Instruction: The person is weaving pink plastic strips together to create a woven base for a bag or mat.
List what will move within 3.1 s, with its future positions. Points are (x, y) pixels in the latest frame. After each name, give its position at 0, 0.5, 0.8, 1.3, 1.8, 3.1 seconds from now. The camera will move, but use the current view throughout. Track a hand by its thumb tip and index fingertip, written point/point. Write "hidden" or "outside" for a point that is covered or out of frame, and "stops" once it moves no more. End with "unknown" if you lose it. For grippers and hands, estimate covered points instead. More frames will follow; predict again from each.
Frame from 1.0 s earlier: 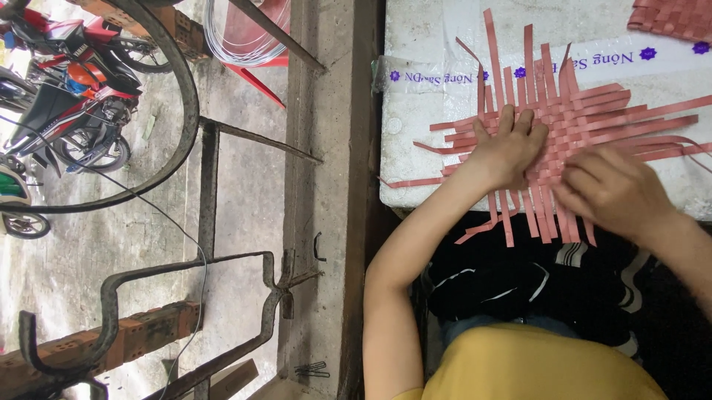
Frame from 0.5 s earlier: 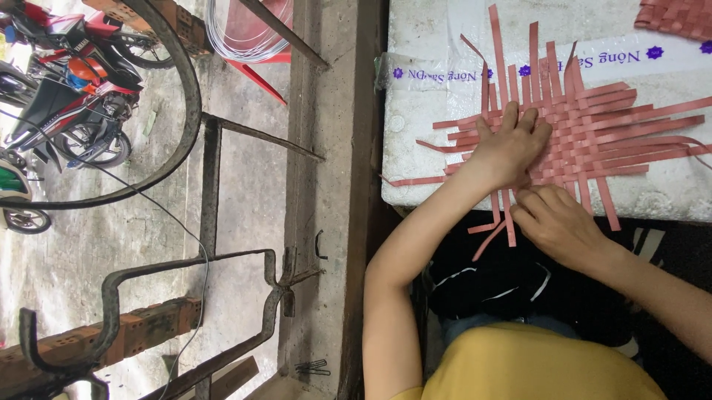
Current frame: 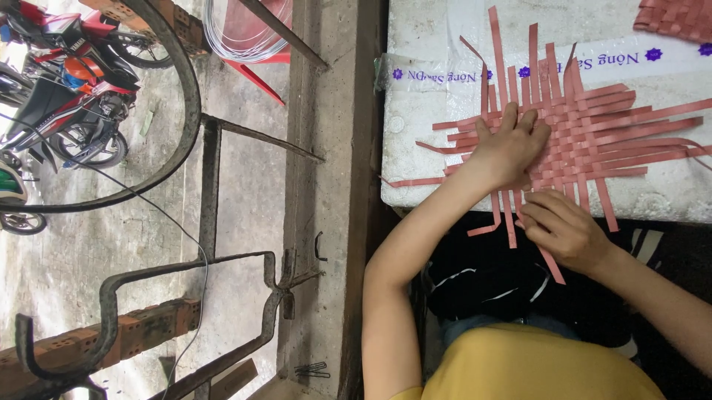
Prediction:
left hand: (522, 175)/(543, 129) (503, 176)/(542, 131) (504, 175)/(540, 129) (503, 180)/(541, 128) (539, 181)/(543, 125) (565, 181)/(556, 130)
right hand: (520, 219)/(531, 225) (522, 228)/(520, 227) (532, 233)/(531, 206) (548, 191)/(564, 172) (547, 185)/(569, 171) (586, 182)/(602, 170)

